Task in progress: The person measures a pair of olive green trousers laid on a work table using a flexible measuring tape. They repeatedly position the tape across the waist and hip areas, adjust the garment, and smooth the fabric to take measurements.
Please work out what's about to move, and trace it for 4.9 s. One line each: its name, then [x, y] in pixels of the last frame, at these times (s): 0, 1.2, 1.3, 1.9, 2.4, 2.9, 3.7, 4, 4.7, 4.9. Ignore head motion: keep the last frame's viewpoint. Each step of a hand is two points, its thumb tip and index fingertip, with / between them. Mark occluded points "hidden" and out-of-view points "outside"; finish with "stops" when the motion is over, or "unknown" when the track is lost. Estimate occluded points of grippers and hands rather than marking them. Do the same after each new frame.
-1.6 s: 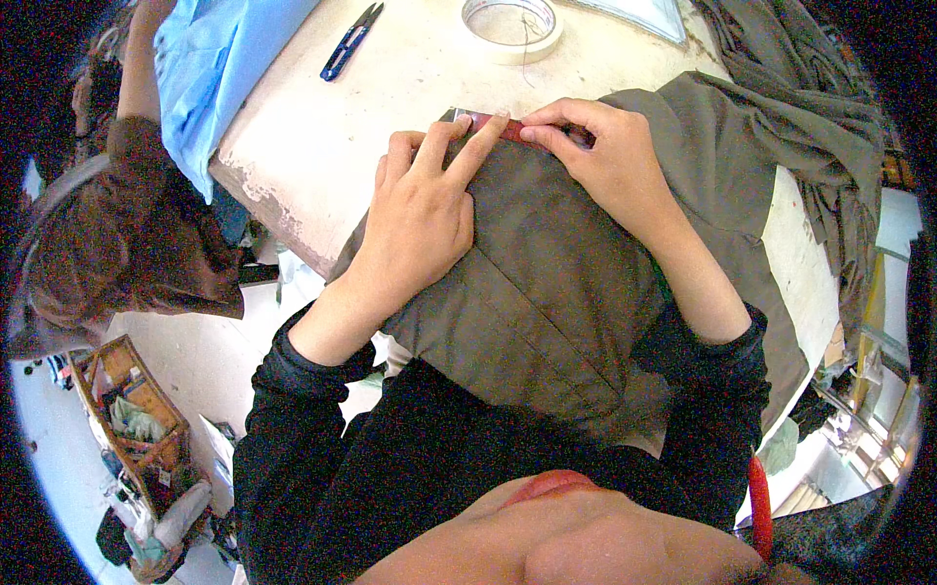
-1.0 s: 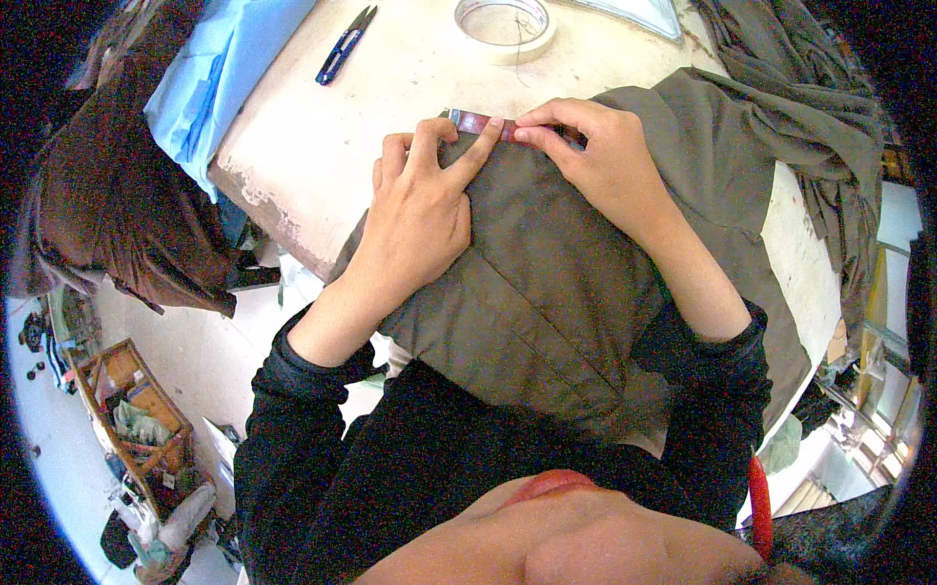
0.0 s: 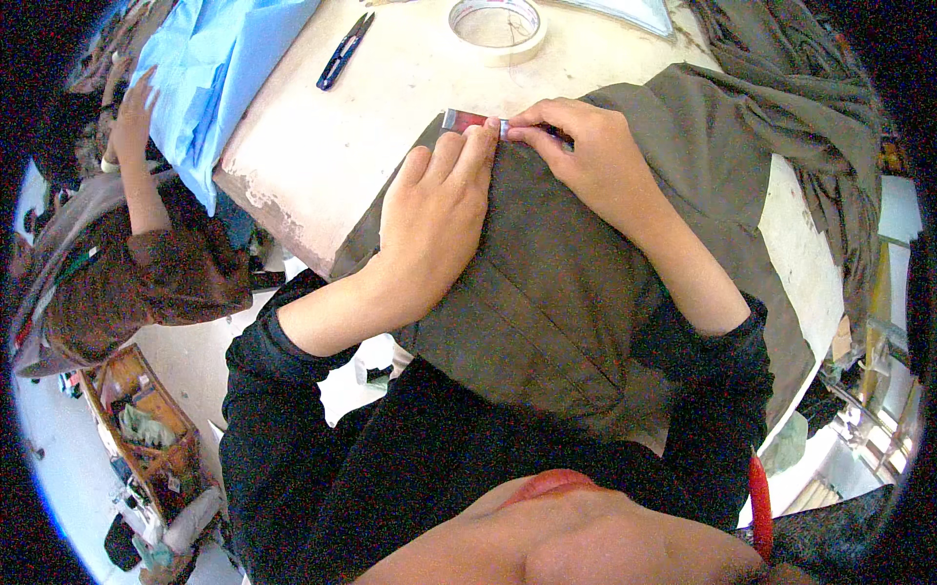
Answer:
multicolored measuring tape: [505, 129] [496, 134] [493, 133] [519, 151] [682, 319] [742, 432] [721, 410] [725, 412] outside hidden
left hand: [470, 181]/[485, 121] [471, 182]/[490, 118] [468, 182]/[493, 119] [500, 120]/[501, 111] [485, 105]/[485, 90] [430, 79]/[429, 66] [416, 70]/[410, 56] [417, 72]/[413, 59] [794, 515]/[818, 469] unknown
right hand: [518, 131]/[521, 124] [529, 161]/[522, 129] [529, 161]/[522, 129] [530, 158]/[520, 128] [646, 320]/[654, 263] [744, 454]/[749, 444] stops

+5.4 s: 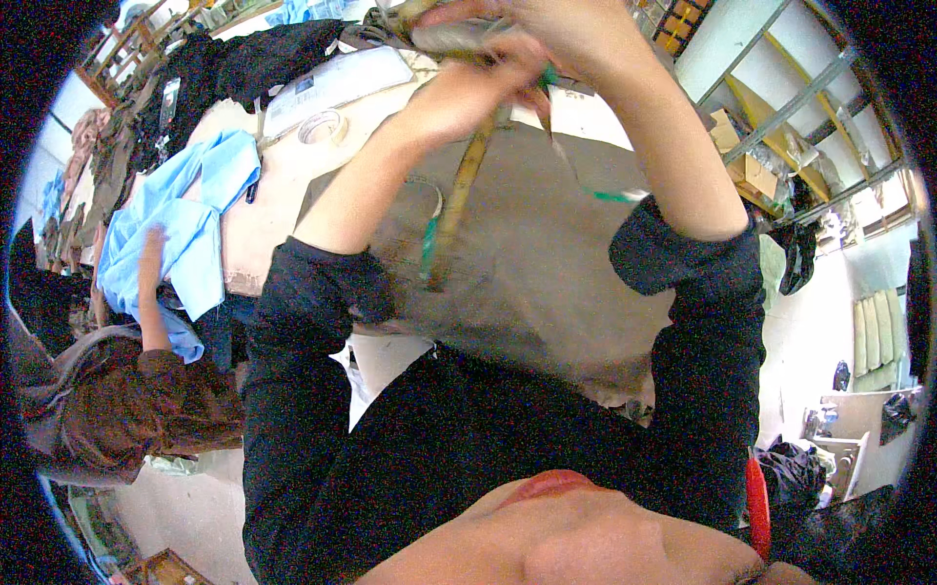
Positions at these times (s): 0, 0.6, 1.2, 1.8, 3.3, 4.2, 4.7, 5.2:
multicolored measuring tape: [477, 146] [401, 51] [354, 143] stops
olive green trousers: [512, 234] [512, 234] [512, 212] [515, 199] [523, 213] [510, 233] [502, 229] [506, 242]
left hand: [532, 65]/[533, 65] outside [431, 212]/[457, 180] [448, 218]/[454, 182] [432, 264]/[429, 219] [433, 237]/[448, 212] [470, 319]/[472, 294] [500, 349]/[501, 331]
right hand: outside [485, 94]/[482, 75] [591, 207]/[607, 163] [555, 170]/[572, 130] [689, 245]/[697, 219] [611, 263]/[625, 237] [501, 329]/[490, 300] [560, 284]/[541, 260]

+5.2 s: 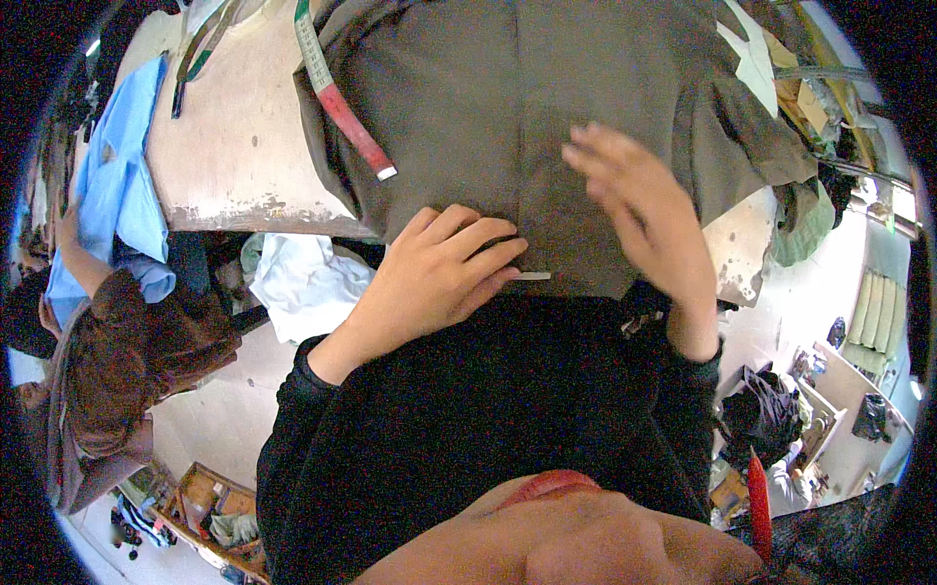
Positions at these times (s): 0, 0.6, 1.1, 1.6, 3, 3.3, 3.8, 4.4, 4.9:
olive green trousers: [527, 132] [537, 100] [539, 46] [535, 45] [535, 45] [535, 45] [535, 45] [537, 59] [531, 65]
left hand: [508, 275]/[511, 252] [530, 47]/outside [502, 78]/[534, 40] [502, 88]/[515, 50] [486, 66]/[514, 38] [483, 70]/[534, 42] [483, 67]/[529, 39] [483, 54]/[513, 20] [516, 54]/outside
right hand: [599, 197]/[577, 159] [524, 69]/[581, 9] [538, 86]/[565, 9] [539, 93]/[570, 13] [562, 50]/[555, 18] [567, 55]/[553, 21] [582, 36]/[571, 12] [569, 63]/[567, 14] [531, 45]/outside

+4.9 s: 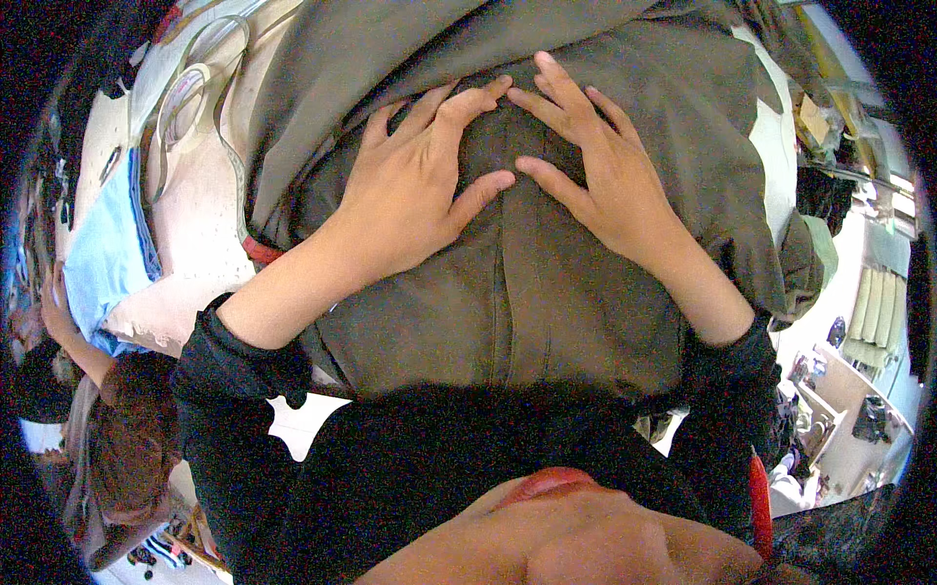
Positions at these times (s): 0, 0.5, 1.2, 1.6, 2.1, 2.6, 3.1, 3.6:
olive green trousers: [520, 197] [516, 170] [524, 186] stops
left hand: [502, 176]/[491, 88] [492, 188]/[483, 100] [481, 197]/[522, 159] [481, 204]/[499, 157] [486, 207]/[505, 153] [476, 211]/[520, 177] [475, 216]/[518, 175] [476, 228]/[479, 143]
right hand: [521, 162]/[519, 80] [520, 187]/[549, 68] [555, 162]/[563, 91] [553, 175]/[613, 56] [566, 159]/[573, 68] [562, 158]/[549, 127] [554, 155]/[550, 123] [556, 177]/[556, 120]

